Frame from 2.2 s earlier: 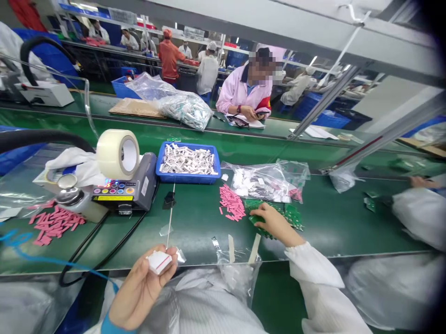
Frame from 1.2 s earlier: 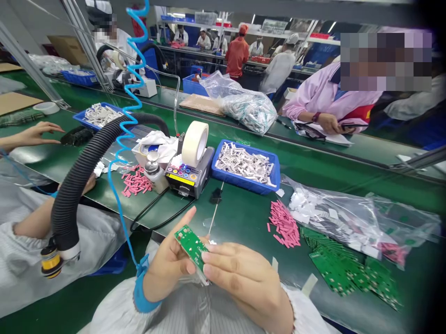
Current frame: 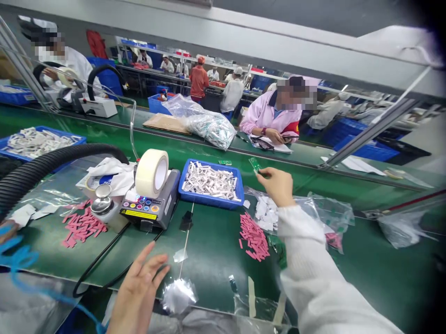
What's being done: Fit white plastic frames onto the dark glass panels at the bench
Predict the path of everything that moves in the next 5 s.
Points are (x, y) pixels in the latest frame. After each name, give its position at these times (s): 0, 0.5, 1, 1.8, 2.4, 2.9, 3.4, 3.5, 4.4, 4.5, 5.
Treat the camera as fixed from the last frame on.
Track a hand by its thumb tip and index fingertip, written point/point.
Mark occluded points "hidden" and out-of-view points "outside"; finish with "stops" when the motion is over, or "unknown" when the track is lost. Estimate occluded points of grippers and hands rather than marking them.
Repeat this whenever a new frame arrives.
green circuit board: (255, 165) (257, 180) (263, 213) (263, 213) (263, 213) (263, 213) (263, 213) (263, 213) hidden hidden hidden
white plastic frame: hidden hidden hidden (124, 302) outside outside outside outside outside (122, 326) outside
dark glass panel: hidden hidden hidden (189, 212) (142, 261) outside outside outside (148, 310) (141, 293) (145, 303)
left hand: (150, 265)/(152, 243) (128, 292)/(130, 280) (135, 289)/(138, 280) (115, 299)/(131, 282) outside outside outside outside outside/(145, 327) outside/(137, 307) outside/(135, 319)
right hand: (256, 176)/(258, 175) (242, 174)/(244, 171) (198, 182)/(200, 182) (185, 214)/(188, 209) outside outside outside outside (166, 306)/(162, 319) (170, 301)/(168, 315) outside/(142, 293)

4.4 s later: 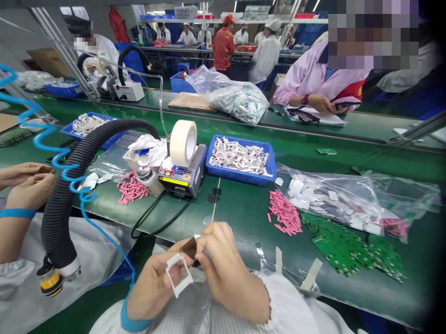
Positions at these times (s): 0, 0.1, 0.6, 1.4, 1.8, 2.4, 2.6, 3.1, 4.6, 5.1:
white plastic frame: (179, 275) (172, 255) (171, 262) (162, 286) (177, 289) (176, 282) (178, 278) (176, 269) (179, 272) (164, 241)
dark glass panel: (191, 249) (183, 237) (188, 243) (183, 257) (191, 255) (189, 252) (190, 249) (186, 242) (190, 247) (177, 227)
left hand: (172, 273)/(189, 260) (164, 257)/(182, 246) (162, 259)/(182, 252) (150, 291)/(179, 277) (176, 308)/(193, 272) (175, 300)/(193, 267) (177, 295)/(193, 262) (172, 275)/(187, 254) (177, 285)/(193, 259) (159, 242)/(178, 235)
right hand: (205, 249)/(202, 257) (207, 248)/(206, 257) (187, 262)/(186, 236) (191, 268)/(193, 246) (200, 238)/(199, 247) (198, 235)/(198, 245) (198, 234)/(198, 243) (196, 239)/(193, 249) (201, 234)/(198, 242) (205, 246)/(204, 256)

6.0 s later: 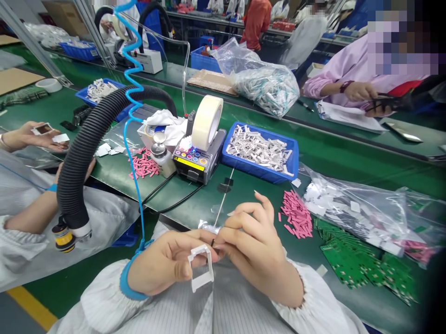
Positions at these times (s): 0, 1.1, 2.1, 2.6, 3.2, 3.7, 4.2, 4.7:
white plastic frame: (201, 267) (190, 240) (202, 245) (228, 251) (222, 234) (220, 236) (215, 259) (198, 241)
dark glass panel: (214, 244) (210, 234) (234, 216) (228, 251) (222, 234) (220, 236) (215, 259) (198, 241)
white backing sheet: hidden hidden hidden hidden hidden (307, 178) (228, 240) (208, 223)
left hand: (201, 266)/(221, 262) (187, 233)/(208, 237) (198, 241)/(218, 232) (217, 250)/(236, 253) (213, 227)/(226, 222) (211, 228)/(226, 225) (206, 255)/(227, 247) (185, 237)/(205, 231)
right hand: (220, 231)/(218, 241) (229, 240)/(226, 251) (234, 226)/(235, 216) (232, 263)/(230, 242) (265, 231)/(262, 200) (302, 179)/(305, 175) (226, 244)/(218, 224) (224, 228)/(218, 231)

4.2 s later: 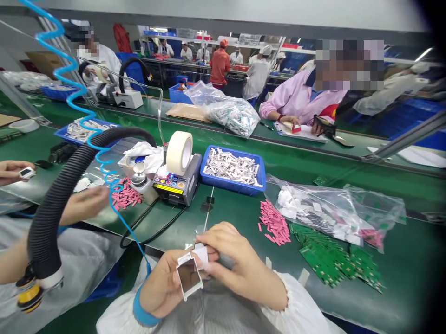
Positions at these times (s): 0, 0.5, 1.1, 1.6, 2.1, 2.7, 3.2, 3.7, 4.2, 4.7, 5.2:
white plastic frame: (189, 276) (174, 261) (182, 268) (194, 246) (197, 238) (191, 246) (186, 244) (176, 243) (176, 257) (86, 273) (75, 282)
dark glass panel: (189, 276) (174, 261) (182, 268) hidden hidden hidden hidden hidden hidden (86, 273) (75, 282)
white backing sheet: (201, 255) (184, 243) (194, 243) (196, 244) (197, 237) (191, 245) (186, 244) (176, 243) hidden hidden hidden
pink rubber strip: hidden hidden hidden hidden (263, 227) (238, 236) (200, 249) (189, 253) (178, 257) hidden hidden
left hand: (180, 273)/(200, 262) (161, 260)/(182, 251) (172, 264)/(194, 259) (192, 251)/(197, 234) (190, 234)/(200, 228) (183, 240)/(196, 234) (178, 243)/(191, 234) (170, 243)/(182, 232) (164, 264)/(181, 246) (89, 275)/(89, 257) (70, 284)/(79, 268)
right hand: (200, 260)/(193, 241) (199, 245)/(194, 249) (200, 232)/(190, 238) (198, 253)/(192, 249) (254, 223)/(259, 228) (227, 232)/(223, 236) (208, 240)/(204, 246) (183, 255)/(183, 247) (177, 261)/(178, 253) (178, 205)/(178, 208) (171, 200)/(173, 207)

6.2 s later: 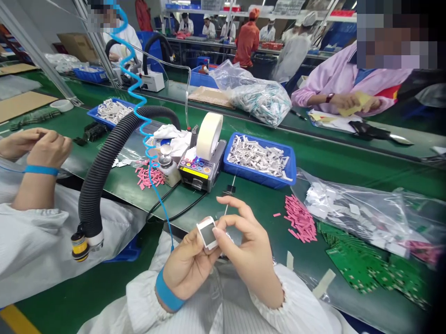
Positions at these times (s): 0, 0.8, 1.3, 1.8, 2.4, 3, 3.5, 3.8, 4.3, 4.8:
white plastic frame: (208, 234) (217, 248) (232, 242) (244, 245) (223, 260) hidden hidden hidden hidden hidden
white backing sheet: hidden hidden (232, 241) (244, 244) hidden hidden hidden hidden hidden hidden
pink rubber strip: hidden hidden (233, 250) (250, 257) hidden hidden hidden hidden hidden hidden
green circuit board: hidden hidden (355, 257) (369, 265) (227, 238) (227, 219) (321, 140) (302, 163) (311, 164) (331, 167)
left hand: (204, 235)/(208, 222) (215, 242)/(214, 232) (234, 234)/(236, 225) (240, 240)/(244, 231) (216, 245)/(221, 230) (216, 227)/(217, 215) (205, 207)/(209, 202) (185, 229)/(184, 224) (200, 226)/(200, 224) (226, 235)/(228, 221)
right hand: (217, 226)/(216, 235) (224, 244)/(214, 237) (342, 257)/(330, 240) (332, 238)/(334, 244) (239, 260)/(230, 264) (220, 237)/(220, 230) (317, 154)/(319, 154) (302, 158)/(305, 157) (281, 158)/(283, 154) (238, 222)/(236, 235)

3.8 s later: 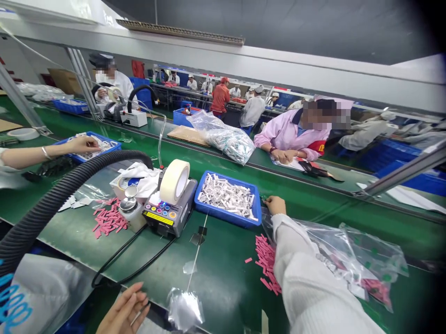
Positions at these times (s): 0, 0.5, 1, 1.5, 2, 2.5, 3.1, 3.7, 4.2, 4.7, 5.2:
green circuit board: (264, 200) (268, 205) (276, 214) (276, 214) (276, 214) hidden hidden hidden hidden hidden hidden
white plastic frame: hidden hidden (190, 290) (145, 293) outside outside outside outside outside (133, 297) (140, 314)
dark glass panel: hidden hidden hidden (196, 237) (107, 291) outside outside (165, 333) (166, 321) (146, 280) (152, 294)
left hand: (138, 293)/(141, 285) (156, 290)/(158, 284) (182, 302)/(187, 280) (138, 293)/(149, 284) outside/(5, 326) outside outside outside outside (125, 289)/(144, 282) (130, 305)/(152, 296)
right hand: (264, 195)/(267, 194) (246, 196)/(248, 191) (196, 282)/(196, 299) (195, 234)/(195, 232) (107, 293)/(109, 276) outside outside/(146, 310) (180, 310)/(175, 323) (180, 299)/(176, 310) (188, 264)/(189, 275) (192, 298)/(187, 299)

